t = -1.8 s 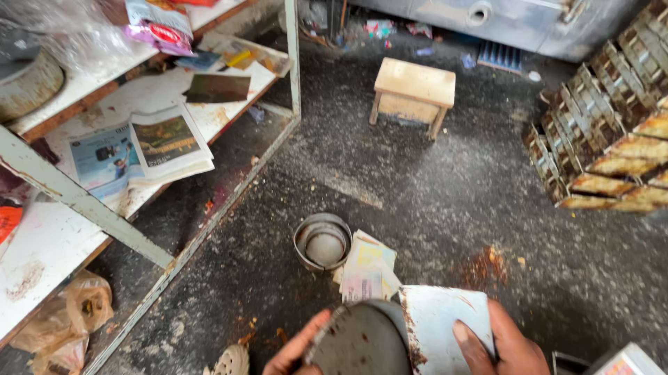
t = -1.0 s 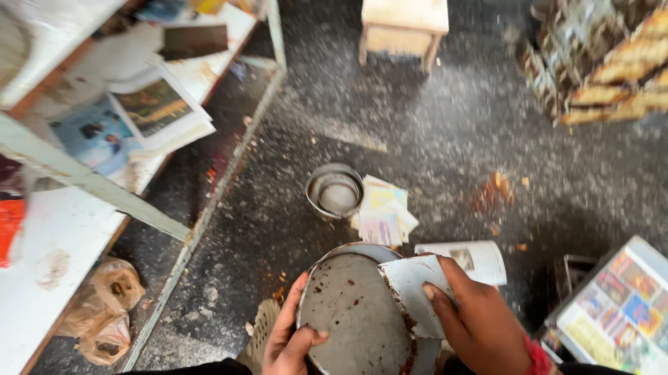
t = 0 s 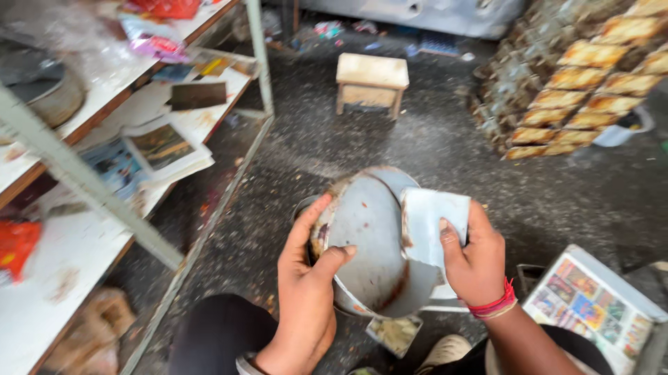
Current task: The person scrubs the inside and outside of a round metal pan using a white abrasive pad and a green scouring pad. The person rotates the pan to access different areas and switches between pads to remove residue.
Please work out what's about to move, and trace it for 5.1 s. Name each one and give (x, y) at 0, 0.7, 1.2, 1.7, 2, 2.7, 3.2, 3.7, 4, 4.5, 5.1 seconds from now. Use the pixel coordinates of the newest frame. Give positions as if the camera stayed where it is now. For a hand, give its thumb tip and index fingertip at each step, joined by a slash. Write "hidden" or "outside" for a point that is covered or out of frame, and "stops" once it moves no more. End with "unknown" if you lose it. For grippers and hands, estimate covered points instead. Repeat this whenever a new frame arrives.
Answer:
round metal cake pan: (371, 242) (403, 233) (401, 229) (393, 224) (393, 225) (399, 230) (399, 228) (400, 228) (401, 240) (397, 228) (402, 234)
flat whitish metal scraper: (434, 229) (458, 230) (442, 209) (444, 202) stops
left hand: (350, 254)/(329, 199) (380, 238)/(362, 195) (380, 233)/(358, 192) (377, 229)/(355, 190) (379, 230)/(355, 190) (386, 236)/(363, 192) (390, 237)/(367, 190) (392, 236)/(372, 193) (399, 245)/(385, 200) (380, 231)/(363, 191) (386, 238)/(372, 194)
right hand: (444, 222)/(444, 205) (470, 225)/(470, 202) (451, 206)/(456, 178) (450, 204)/(454, 178) (449, 204)/(454, 178) (456, 203)/(459, 182) (454, 202)/(458, 181) (455, 201)/(459, 179) (457, 205)/(461, 186) (454, 203)/(457, 181) (454, 203)/(455, 182)

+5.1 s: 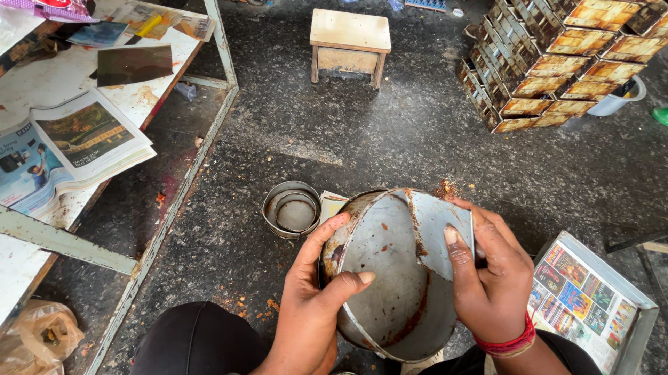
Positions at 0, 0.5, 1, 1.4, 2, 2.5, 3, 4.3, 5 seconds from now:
round metal cake pan: (386, 273) (386, 269) (383, 267) (384, 283) (384, 285) (384, 281) (384, 284) (388, 285) (380, 286)
flat whitish metal scraper: (441, 232) (431, 230) (436, 240) (439, 239) (429, 240) (427, 237) (426, 240) (426, 241) (413, 247)
left hand: (366, 280)/(347, 217) (369, 281)/(354, 215) (345, 266)/(331, 215) (345, 280)/(336, 224) (349, 278)/(340, 225) (352, 283)/(342, 224) (350, 281)/(343, 224) (360, 280)/(352, 228) (359, 280)/(347, 226)
right hand: (452, 232)/(453, 203) (440, 235)/(445, 204) (448, 229)/(446, 202) (453, 231)/(450, 202) (439, 231)/(436, 201) (438, 231)/(435, 201) (438, 230)/(432, 204) (435, 236)/(433, 206) (428, 243)/(423, 215)

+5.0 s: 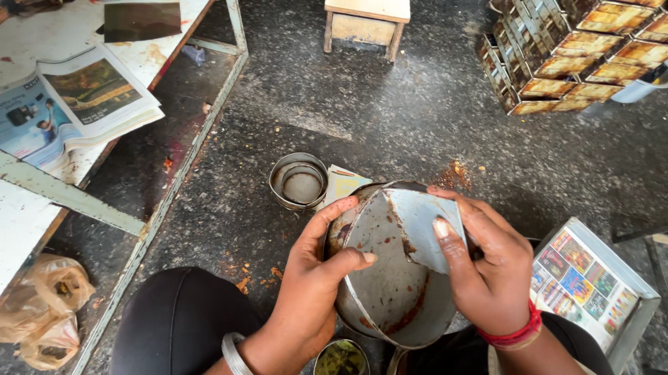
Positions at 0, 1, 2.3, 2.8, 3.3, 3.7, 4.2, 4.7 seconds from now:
round metal cake pan: (388, 265) (378, 253) (380, 237) (371, 230) (361, 209) (326, 212) (274, 189) (265, 188)
flat whitish metal scraper: (426, 227) (425, 224) (432, 208) (426, 205) (457, 216) (482, 186) (460, 170) (409, 190)
left hand: (367, 257)/(356, 202) (358, 250)/(347, 193) (365, 251)/(357, 186) (359, 234)/(344, 180) (332, 244)/(343, 189) (274, 243)/(296, 183) (231, 230)/(247, 219) (235, 231)/(248, 213)
right hand: (442, 223)/(439, 194) (438, 218)/(435, 189) (447, 188)/(443, 173) (438, 192)/(438, 186) (476, 215)/(475, 206) (516, 175)/(514, 162) (498, 170)/(483, 162) (448, 162)/(434, 160)

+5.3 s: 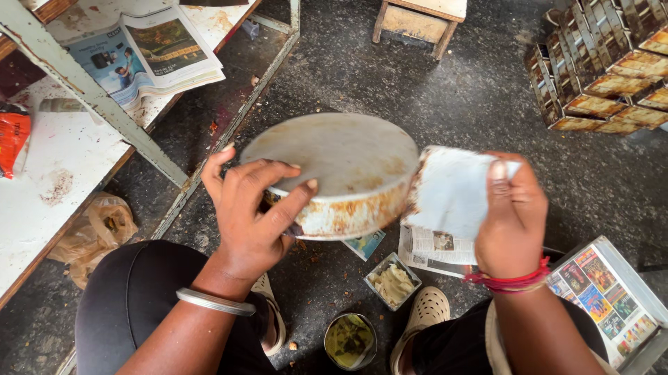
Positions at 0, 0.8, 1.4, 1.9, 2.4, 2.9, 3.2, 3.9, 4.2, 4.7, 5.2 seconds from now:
round metal cake pan: (330, 175) (333, 173) (337, 186) (352, 221) (351, 231) (351, 220) (351, 230) (351, 213) (348, 219) (351, 210) (344, 222)
flat whitish metal scraper: (457, 193) (442, 225) (464, 230) (460, 245) (448, 247) (466, 234) (443, 248) (475, 232) (454, 244) (475, 229) (441, 244)
left hand: (301, 205)/(313, 188) (301, 194)/(311, 174) (274, 171)/(286, 136) (302, 195)/(331, 164) (313, 203)/(342, 175) (306, 192)/(329, 165) (315, 204)/(341, 176) (305, 176)/(311, 150) (308, 181)/(315, 161) (308, 177)/(314, 156) (305, 191)/(319, 170)
right hand: (496, 168)/(482, 169) (474, 170)/(459, 175) (468, 213)/(461, 194) (452, 224)/(452, 222) (438, 225)/(440, 222) (459, 213)/(462, 208) (434, 227)/(435, 222) (472, 207)/(477, 208) (448, 219)/(450, 216) (483, 200)/(484, 206) (439, 214)/(438, 215)

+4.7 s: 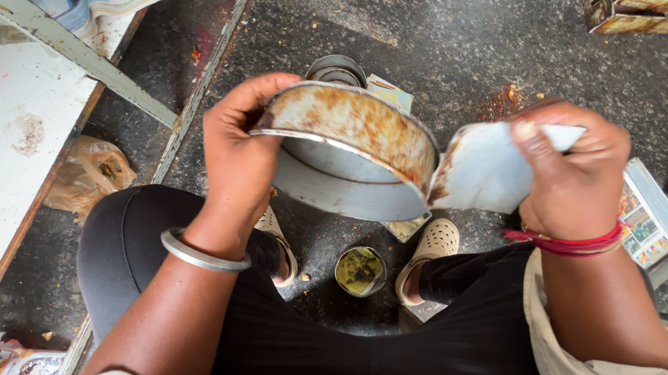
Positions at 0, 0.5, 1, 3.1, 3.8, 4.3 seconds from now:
round metal cake pan: (347, 150) (340, 164) (353, 201) (356, 123) (400, 113) (305, 84)
flat whitish metal scraper: (497, 167) (458, 184) (442, 192) (338, 233) (323, 230) (309, 227)
left hand: (292, 112)/(297, 84) (291, 129)/(306, 101) (324, 172)/(358, 143) (294, 97)/(293, 90) (341, 87)/(351, 94) (262, 92)/(237, 67)
right hand: (509, 130)/(510, 137) (453, 150)/(451, 152) (447, 157)/(444, 158) (344, 220)/(345, 215) (382, 228)/(392, 217) (508, 69)/(415, 84)

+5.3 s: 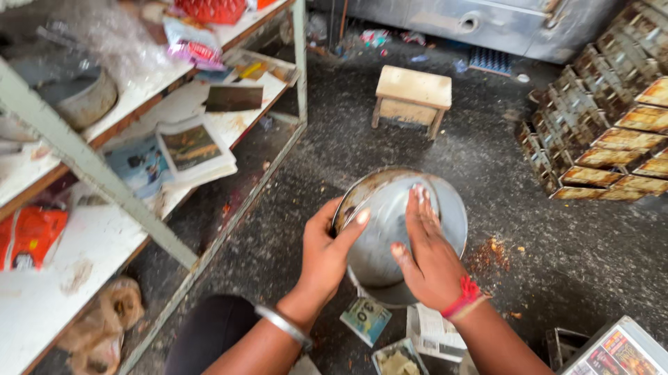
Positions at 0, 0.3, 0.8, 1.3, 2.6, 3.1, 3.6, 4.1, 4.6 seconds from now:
round metal cake pan: (399, 236) (386, 199) (394, 198) (390, 202) (377, 187) (378, 202) (381, 211) stops
left hand: (365, 217)/(360, 201) (351, 185)/(345, 169) (362, 187)/(364, 170) (359, 192)/(358, 172) (351, 189)/(344, 167) (362, 202)/(354, 174) (367, 206)/(360, 179) stops
right hand: (395, 245)/(414, 193) (364, 257)/(361, 218) (356, 245)/(365, 205) (352, 242)/(360, 214) (368, 237)/(379, 207) (356, 256)/(364, 226) (421, 224)/(422, 252) (410, 247)/(413, 248) (405, 244)/(408, 239)

